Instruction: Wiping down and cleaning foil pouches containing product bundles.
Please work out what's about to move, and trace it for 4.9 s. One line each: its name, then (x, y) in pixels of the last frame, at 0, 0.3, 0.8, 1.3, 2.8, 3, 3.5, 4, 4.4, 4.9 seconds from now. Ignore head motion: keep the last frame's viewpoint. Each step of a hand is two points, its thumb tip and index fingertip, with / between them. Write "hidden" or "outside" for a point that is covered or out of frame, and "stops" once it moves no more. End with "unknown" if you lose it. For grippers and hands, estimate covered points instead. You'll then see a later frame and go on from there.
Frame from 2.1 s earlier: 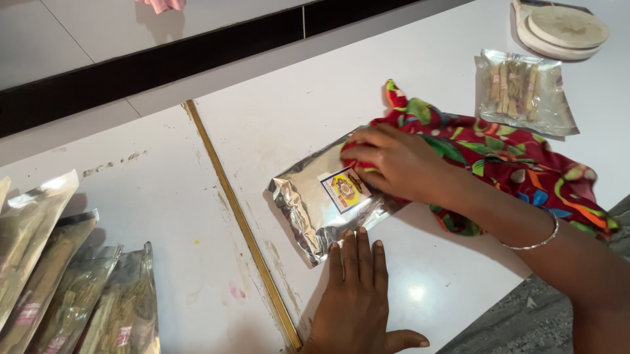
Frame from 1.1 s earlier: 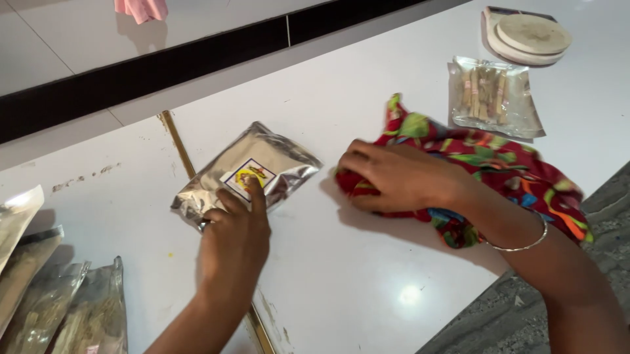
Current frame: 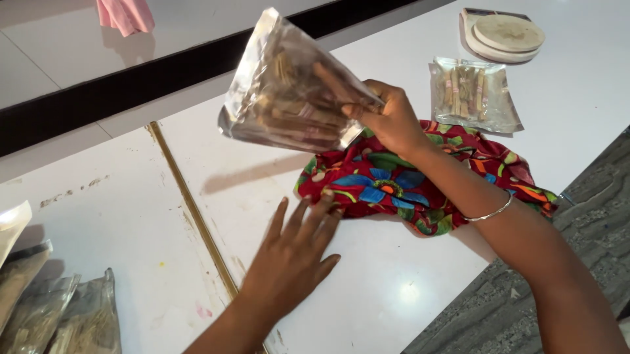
red floral cloth: (423, 179) (410, 210) stops
foil pouch of stick bundles: (295, 88) (303, 81) (304, 78) (294, 86) (284, 139) (286, 138) (286, 140) (285, 141) (280, 150) (277, 153)
left hand: (330, 252)/(342, 212) (336, 254)/(328, 222) (337, 255)/(329, 222) (332, 250)/(326, 219) (292, 211)/(293, 200) (295, 211)/(294, 201) (297, 211)/(295, 202) (297, 211)/(292, 206) (302, 213)/(298, 206) (302, 215)/(303, 205)
right hand: (345, 111)/(347, 103) (352, 100)/(355, 90) (352, 100)/(355, 90) (346, 110)/(349, 99) (325, 179)/(325, 164) (325, 179)/(322, 161) (324, 180)/(321, 162) (324, 183)/(322, 166) (323, 192)/(318, 172) (322, 197)/(319, 179)

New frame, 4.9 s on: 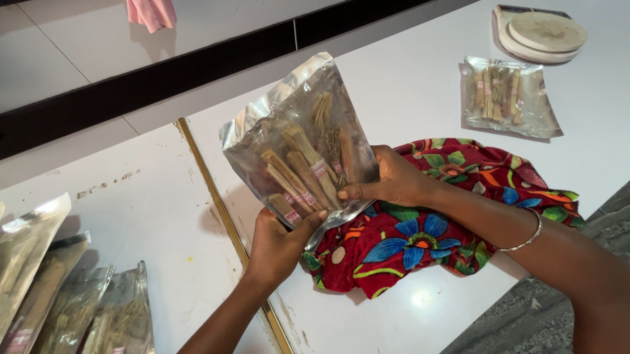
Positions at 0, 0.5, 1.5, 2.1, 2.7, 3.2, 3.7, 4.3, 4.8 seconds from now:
foil pouch of stick bundles: (300, 149) (303, 150) (303, 148) (300, 150) (300, 154) (302, 144) (461, 46) (513, 87) (507, 90)
left hand: (323, 214)/(324, 204) (327, 215)/(321, 203) (322, 214)/(323, 204) (323, 214)/(321, 203) (320, 213)/(321, 206) (323, 213)/(317, 205) (349, 229)/(346, 198) (347, 229)/(347, 210) (343, 226)/(343, 208)
right hand: (344, 196)/(340, 177) (343, 200)/(345, 181) (345, 196)/(340, 171) (345, 200)/(342, 177) (347, 205)/(348, 194) (347, 194)/(342, 161) (486, 51)/(506, 21) (538, 95)/(555, 80) (530, 87)/(543, 77)

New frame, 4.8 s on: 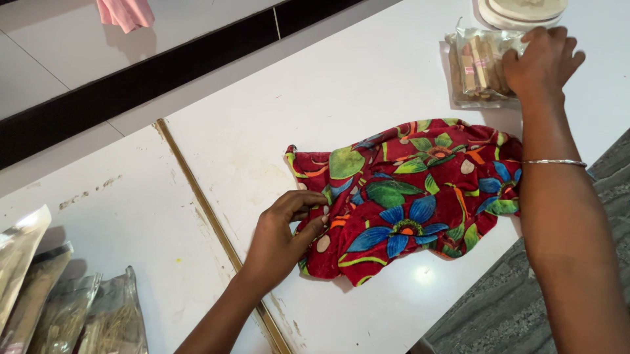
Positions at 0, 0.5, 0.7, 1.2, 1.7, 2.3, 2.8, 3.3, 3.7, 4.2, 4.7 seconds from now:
red floral cloth: (407, 195) (407, 195) (407, 195) (392, 223) (408, 211) (423, 209) (447, 168) (427, 145) (426, 150) (352, 170) (347, 161)
foil pouch of stick bundles: (489, 64) (486, 65) (486, 55) (477, 56) stops
foil pouch of stick bundles: (115, 320) (115, 320) (115, 320) (115, 320) (115, 320) outside (279, 207) (274, 203) (296, 198) (286, 199) (289, 204)
left hand: (325, 220)/(325, 202) (321, 219)/(320, 202) (322, 219)/(321, 202) (301, 205)/(300, 180) (221, 243)/(230, 220) (135, 347)/outside (271, 178)/(262, 184) (333, 231)/(288, 207) (353, 238)/(322, 212) (345, 250)/(340, 225) (336, 241)/(333, 209)
right hand: (513, 59)/(525, 48) (457, 85)/(477, 55) (457, 77)/(479, 49) (369, 194)/(328, 140) (314, 237)/(291, 222) (317, 231)/(307, 219) (330, 140)/(333, 127) (325, 164)/(318, 130) (333, 140)/(326, 118) (288, 220)/(268, 215) (266, 187)/(251, 174)

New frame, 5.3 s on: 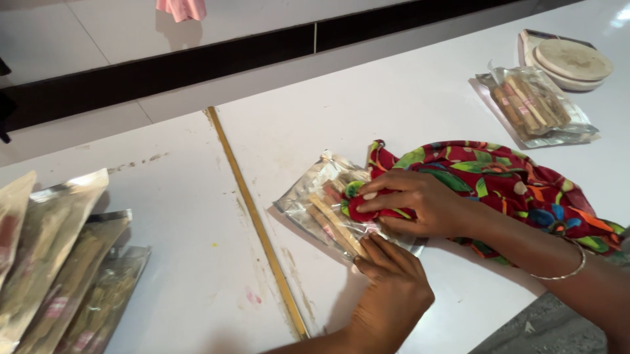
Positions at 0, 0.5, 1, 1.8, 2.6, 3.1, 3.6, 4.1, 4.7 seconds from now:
red floral cloth: (477, 192) (485, 199) (475, 212) (501, 197) (530, 184) (529, 180) (528, 184) (532, 184) (524, 184)
foil pouch of stick bundles: (346, 214) (346, 232) (338, 235) (348, 230) (347, 229) (345, 221) (351, 211) (331, 195) (368, 224)
left hand: (391, 266)/(386, 241) (339, 204)/(318, 199) (359, 220)/(317, 193) (348, 280)/(323, 193) (344, 274)/(327, 193) (360, 304)/(358, 236) (374, 265)/(374, 222) (263, 125)/(269, 87) (316, 179)/(314, 166)
right hand: (381, 220)/(360, 203) (386, 244)/(366, 237) (396, 296)/(370, 302) (424, 270)/(409, 267) (416, 178)/(420, 178) (409, 166)/(410, 163) (405, 168)/(407, 162) (409, 169)/(409, 164) (407, 171)/(401, 153)

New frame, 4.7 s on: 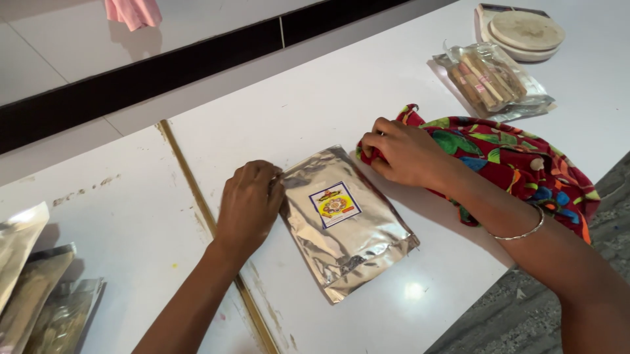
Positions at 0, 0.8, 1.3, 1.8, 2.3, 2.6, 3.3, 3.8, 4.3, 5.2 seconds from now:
red floral cloth: (487, 165) (429, 170) (410, 158) (406, 152) (410, 155) (397, 153) (394, 143) (391, 146) (416, 157) (454, 130)
foil pouch of stick bundles: (345, 221) (316, 184) (287, 173) (281, 172) (303, 183) (302, 182) (303, 181) (305, 181) (299, 178) (306, 177)
left hand: (281, 183)/(279, 171) (299, 180)/(277, 142) (363, 211)/(382, 176) (341, 186)/(327, 144) (295, 195)/(254, 146) (296, 200)/(240, 127) (296, 209)/(240, 123) (295, 210)/(249, 119) (296, 210)/(271, 145) (292, 212)/(271, 144)
right hand: (375, 164)/(367, 147) (299, 143)/(298, 131) (279, 133)/(283, 120) (288, 156)/(281, 135) (291, 159)/(280, 146) (285, 178)/(268, 162) (289, 162)/(272, 148) (295, 190)/(281, 182) (337, 224)/(333, 224) (363, 166)/(364, 164)

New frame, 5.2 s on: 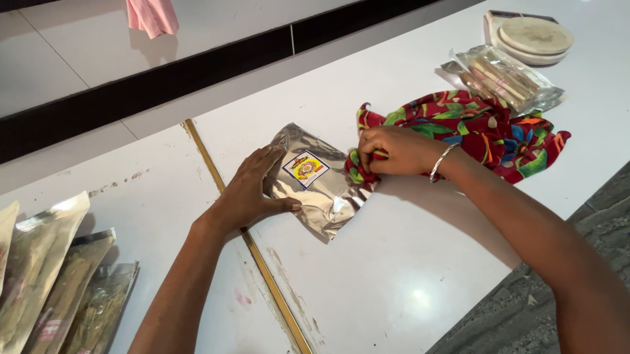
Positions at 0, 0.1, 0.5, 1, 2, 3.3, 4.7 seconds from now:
red floral cloth: (463, 136) (463, 133) (463, 136) (435, 149) (427, 137) (478, 159) (471, 163)
foil pouch of stick bundles: (315, 181) (316, 182) (311, 181) (309, 194) (318, 199) (310, 201) (344, 115)
left hand: (301, 215)/(281, 148) (302, 212)/(281, 152) (371, 238)/(338, 195) (348, 239)/(352, 211) (349, 239)/(359, 211) (347, 239)/(345, 216) (304, 172)/(295, 159)
right hand: (372, 170)/(372, 168) (370, 164)/(371, 160) (366, 151)/(361, 147) (348, 198)/(334, 194) (331, 165)/(316, 158) (364, 177)/(360, 162) (382, 142)/(372, 140)

